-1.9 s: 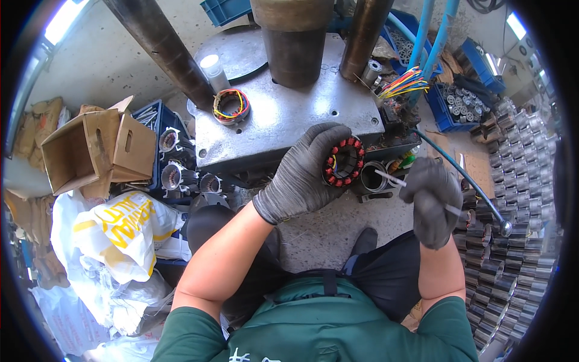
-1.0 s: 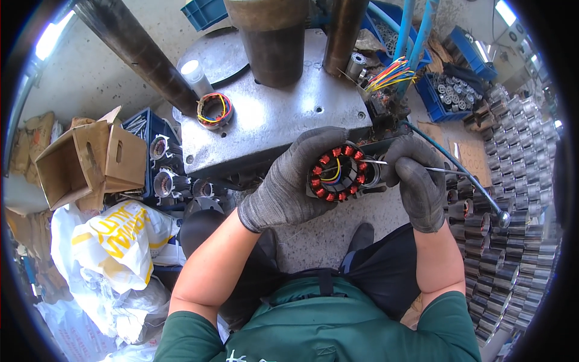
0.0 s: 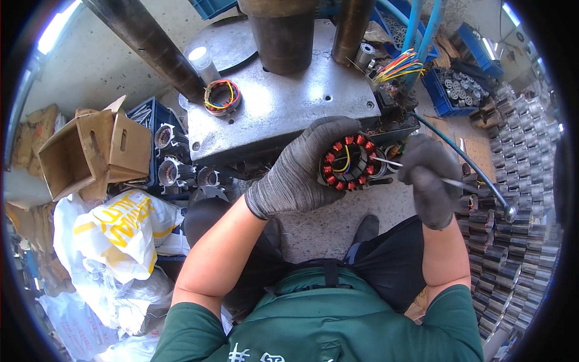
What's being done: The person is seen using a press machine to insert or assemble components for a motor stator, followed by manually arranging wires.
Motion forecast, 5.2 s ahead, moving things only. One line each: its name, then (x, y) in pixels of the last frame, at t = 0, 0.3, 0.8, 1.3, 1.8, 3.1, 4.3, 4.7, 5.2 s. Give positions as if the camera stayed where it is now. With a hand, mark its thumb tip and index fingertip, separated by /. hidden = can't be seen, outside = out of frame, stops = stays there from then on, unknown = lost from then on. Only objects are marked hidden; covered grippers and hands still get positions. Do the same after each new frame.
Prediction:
stator with red copper windings and lead wires: (348, 163) (339, 147) (341, 148) (357, 156) (353, 161) (330, 138) (315, 130) (314, 130) (324, 135)
thin metal pick rod: (425, 175) (429, 123) (408, 159) (413, 147) (411, 142) (363, 205) (368, 203) (366, 206) (358, 208)
left hand: (344, 189)/(353, 125) (349, 184)/(335, 103) (350, 186)/(333, 101) (351, 198)/(351, 116) (350, 194)/(347, 120) (342, 160)/(318, 106) (335, 156)/(289, 94) (335, 155)/(288, 93) (333, 152)/(302, 98)
right hand: (417, 173)/(408, 169) (431, 120)/(413, 114) (376, 148)/(367, 131) (384, 149)/(368, 132) (386, 128)/(374, 122) (350, 204)/(347, 184) (353, 204)/(352, 191) (354, 199)/(350, 193) (347, 199)/(344, 189)

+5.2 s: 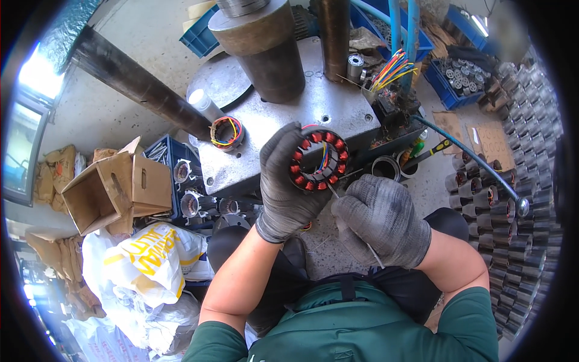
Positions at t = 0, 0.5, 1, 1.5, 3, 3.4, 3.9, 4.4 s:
stator with red copper windings and lead wires: (318, 160) (294, 142) (303, 149) (329, 151) (350, 154) (350, 158) (351, 160) (360, 157)
thin metal pick rod: (356, 227) (381, 153) (329, 101) (322, 102) stops
left hand: (333, 174)/(290, 130) (330, 167)/(264, 118) (334, 178)/(273, 120) (340, 183)/(309, 119) (343, 170)/(340, 153) (350, 169)/(326, 144) (347, 164)/(321, 138) (362, 188)/(353, 152)
right hand: (346, 219)/(340, 211) (368, 156)/(364, 141) (353, 121)/(338, 109) (320, 175)/(328, 118) (369, 138)/(350, 124) (364, 153)/(348, 126) (354, 170)/(345, 126) (372, 161)/(359, 119)

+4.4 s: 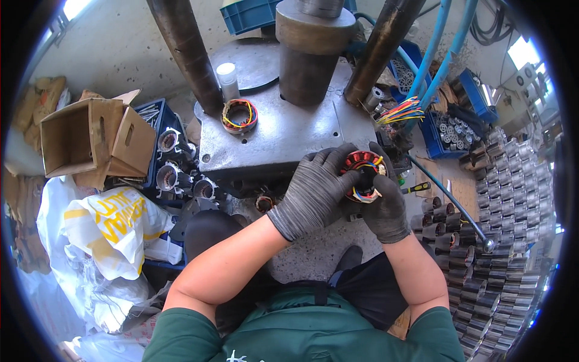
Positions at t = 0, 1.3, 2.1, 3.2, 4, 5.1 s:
stator with red copper windings and lead wires: (365, 176) outside outside outside stops
blue press lever with metal ball knob: (451, 196) (451, 196) (451, 196) (450, 194) (458, 155) (456, 162)
left hand: (358, 203)/(361, 170) (346, 3)/outside outside (223, 261)/(213, 250) (221, 252)/(214, 248) outside
right hand: (379, 181)/(370, 144) (379, 149)/(380, 123) (359, 171)/(366, 136) (492, 215)/(494, 202) (504, 141)/(504, 137) (494, 151)/(500, 147)

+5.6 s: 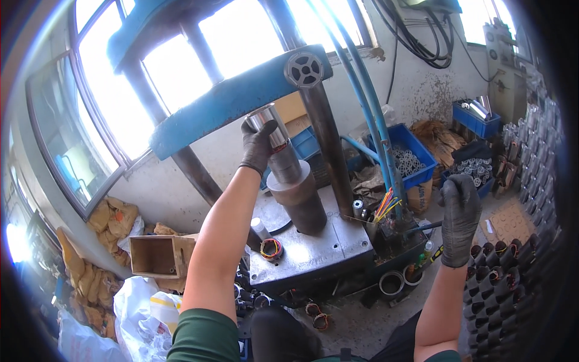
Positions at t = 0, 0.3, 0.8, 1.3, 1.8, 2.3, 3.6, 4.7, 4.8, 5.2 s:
shiny steel cylindrical sleeve: (267, 127) (268, 131) (269, 132) (275, 134) (277, 134) (276, 134) (281, 139) (283, 140) (283, 141) (284, 147)
blue press lever with metal ball knob: (432, 224) (430, 228) (428, 230) (429, 245) (429, 269) (428, 268) (415, 224) (424, 268) stops
left hand: (273, 122)/(257, 117) (276, 128)/(258, 120) (279, 132)/(257, 123) (290, 151)/(274, 145) (293, 154)/(277, 143) (293, 153)/(274, 140) (296, 153)/(277, 144) (295, 151)/(277, 141) stops
right hand: (448, 184)/(447, 184) (441, 190)/(439, 182) (437, 194)/(436, 184) (445, 250)/(440, 239) (436, 315)/(442, 313) (437, 314)/(442, 313) (442, 177)/(427, 142) (433, 310)/(441, 308) (434, 310)/(442, 308) (437, 304)/(440, 299)

